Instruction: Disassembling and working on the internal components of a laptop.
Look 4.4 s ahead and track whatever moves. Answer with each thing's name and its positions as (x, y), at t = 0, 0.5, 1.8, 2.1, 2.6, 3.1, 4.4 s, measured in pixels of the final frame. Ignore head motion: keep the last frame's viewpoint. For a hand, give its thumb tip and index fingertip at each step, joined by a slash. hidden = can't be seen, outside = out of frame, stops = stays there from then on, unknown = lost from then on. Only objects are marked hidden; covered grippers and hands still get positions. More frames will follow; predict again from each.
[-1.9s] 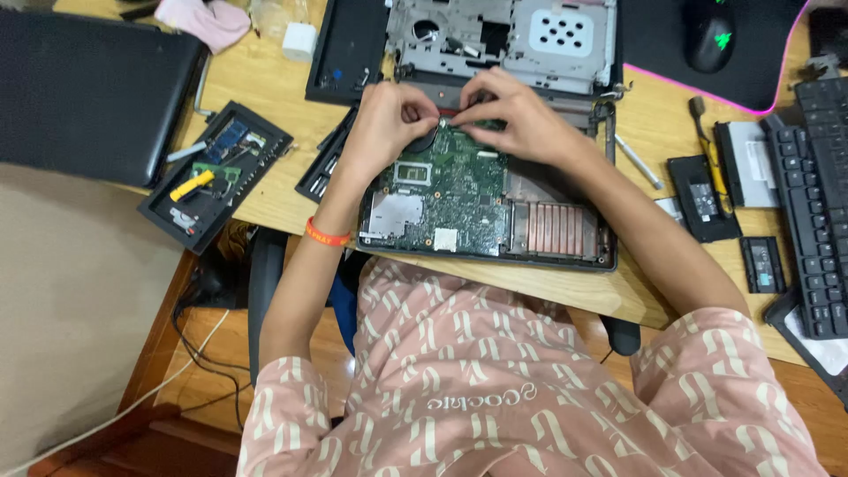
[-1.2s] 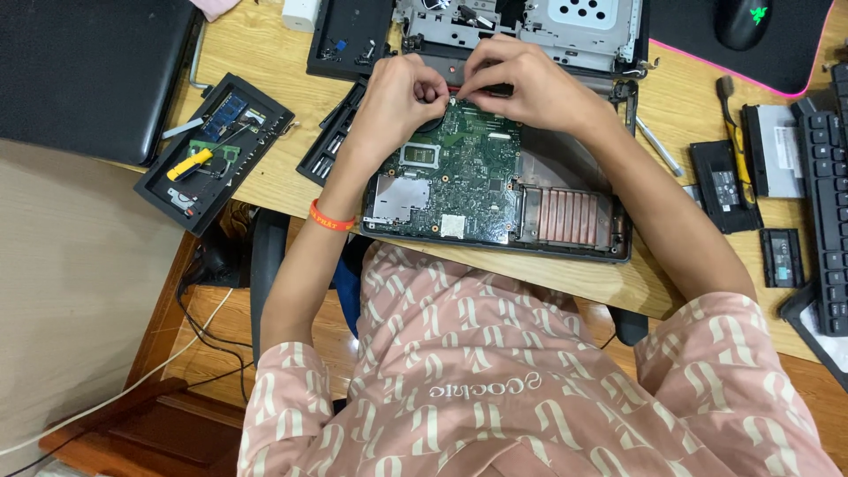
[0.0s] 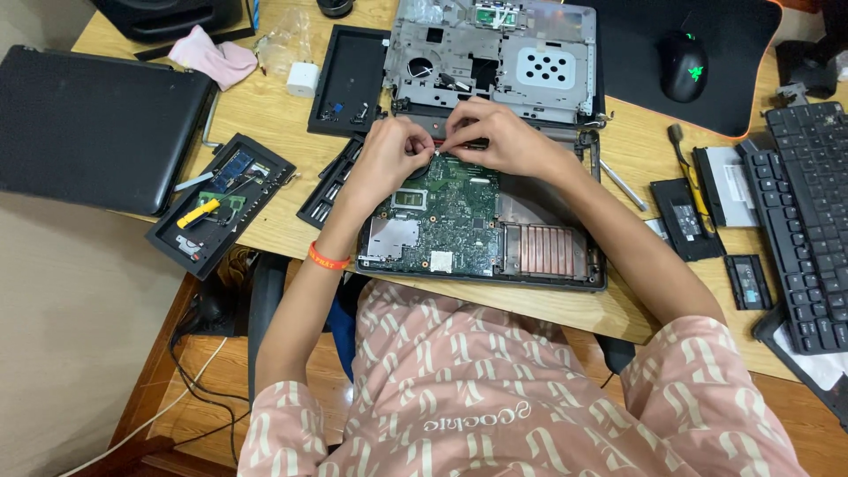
right hand: (459, 157)/(445, 150) (458, 159)/(445, 151) (447, 155)/(445, 141) (447, 159)/(446, 146) (447, 156)/(449, 147) (449, 156)/(448, 145) (466, 125)/(456, 135)

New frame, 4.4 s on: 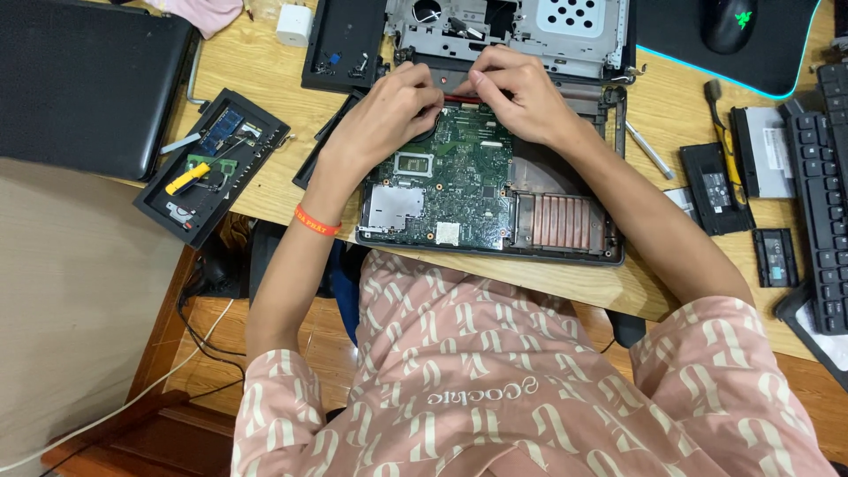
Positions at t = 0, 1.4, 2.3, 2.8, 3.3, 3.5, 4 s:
left hand: (436, 112)/(434, 102) (430, 131)/(434, 110) (430, 132)/(434, 112) (431, 132)/(432, 113) (432, 133)/(431, 112) (428, 125)/(431, 113) (434, 124)/(432, 108)
right hand: (475, 78)/(464, 89) (466, 136)/(449, 104) (463, 137)/(448, 107) (454, 130)/(451, 111) (459, 126)/(447, 108) (456, 125)/(443, 108) (457, 112)/(448, 97)

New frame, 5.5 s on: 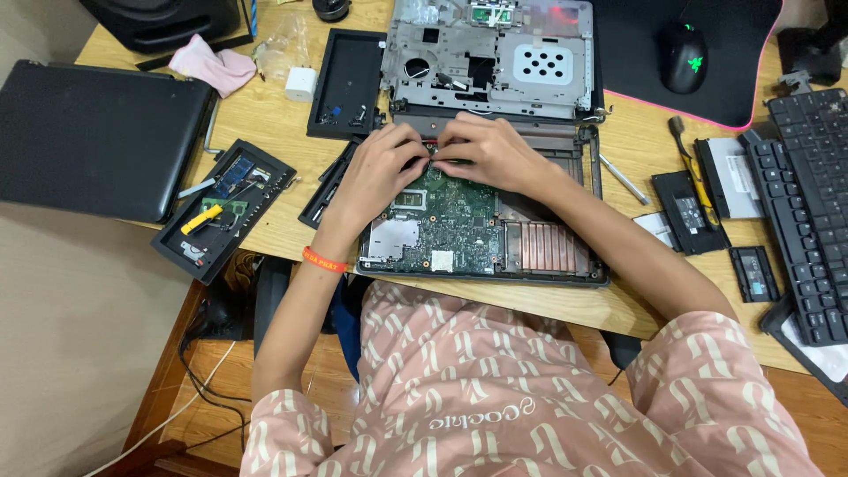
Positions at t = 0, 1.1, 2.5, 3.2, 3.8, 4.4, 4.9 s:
right hand: (441, 168)/(441, 158) (434, 158)/(434, 148) (438, 160)/(431, 145) (438, 160)/(436, 150) (441, 153)/(435, 143) (445, 156)/(438, 146) (451, 152)/(441, 126)

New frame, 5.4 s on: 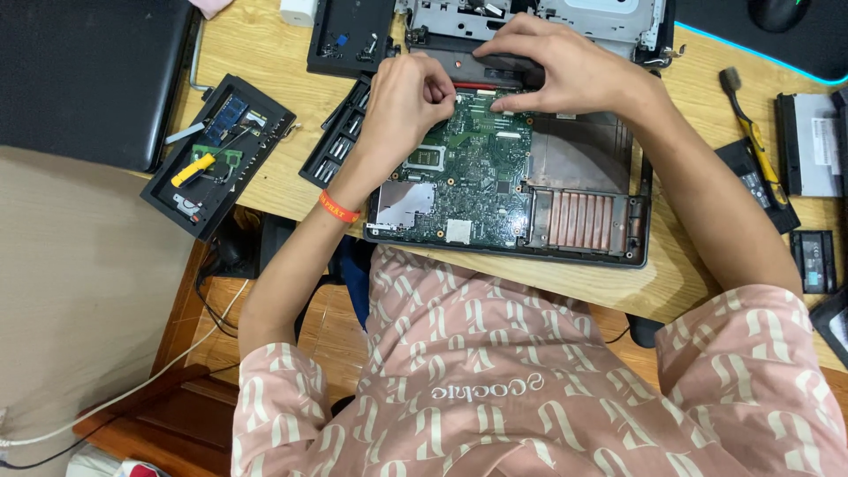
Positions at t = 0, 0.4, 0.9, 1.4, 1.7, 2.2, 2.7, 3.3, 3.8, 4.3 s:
right hand: (499, 113)/(482, 54) (504, 127)/(482, 58) (500, 122)/(478, 58) (494, 104)/(475, 59) (505, 85)/(472, 57) (500, 91)/(474, 57) (501, 85)/(493, 58) (511, 80)/(495, 64) (509, 80)/(495, 67) (505, 99)/(484, 68)

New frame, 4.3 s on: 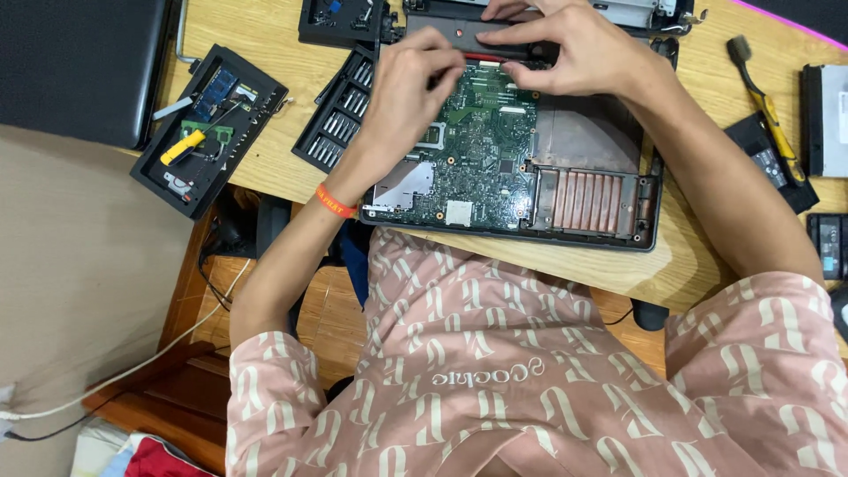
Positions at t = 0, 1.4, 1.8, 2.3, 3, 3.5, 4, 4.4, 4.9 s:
fan cable with small white connector: (465, 66) (455, 83) (445, 84) (449, 83) (468, 74) stops
left hand: (459, 69)/(462, 62) (452, 84)/(446, 74) (446, 93)/(439, 77) (428, 81)/(430, 66) (397, 110)/(401, 85) (393, 112)/(398, 95) (296, 27)/(304, 15) outside unknown
right hand: (511, 75)/(488, 41) (468, 94)/(462, 76) (467, 84)/(442, 76) (465, 90)/(460, 76) (519, 68)/(493, 64) (522, 74)/(490, 67) (548, 51)/(542, 32) (565, 45)/(549, 30) (573, 40)/(554, 31)

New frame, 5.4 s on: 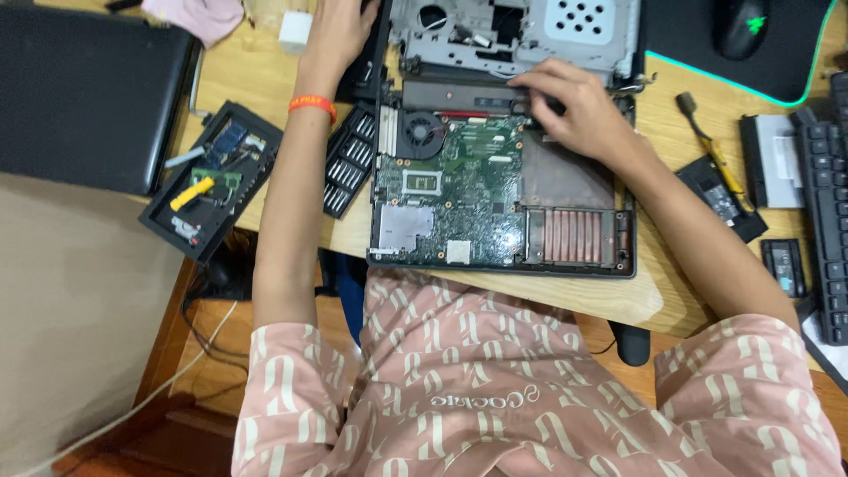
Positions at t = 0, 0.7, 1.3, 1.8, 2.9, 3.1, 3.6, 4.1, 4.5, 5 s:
red precision screwdriver: (464, 114) (464, 114) (464, 114) (464, 114) (447, 111) (447, 108) (445, 92) (518, 11) stops
tiny screw: hidden hidden hidden hidden (432, 19) (432, 16) (430, 22) (469, 25) (477, 21) (475, 32)
left hand: (376, 4)/outside outside outside outside (431, 13)/(420, 4) (431, 15)/(420, 7) (429, 20)/(420, 11) (466, 31)/(462, 25) (474, 28)/(473, 17) (475, 22)/(473, 10)
right hand: (536, 96)/(515, 84) (535, 101)/(516, 82) (527, 129)/(509, 101) (543, 111)/(540, 104) (466, 105)/(472, 91) (470, 111)/(480, 97) (455, 102)/(462, 80) (516, 12)/(515, 7) (521, 4)/(519, 2) (525, 4)/(519, 5)

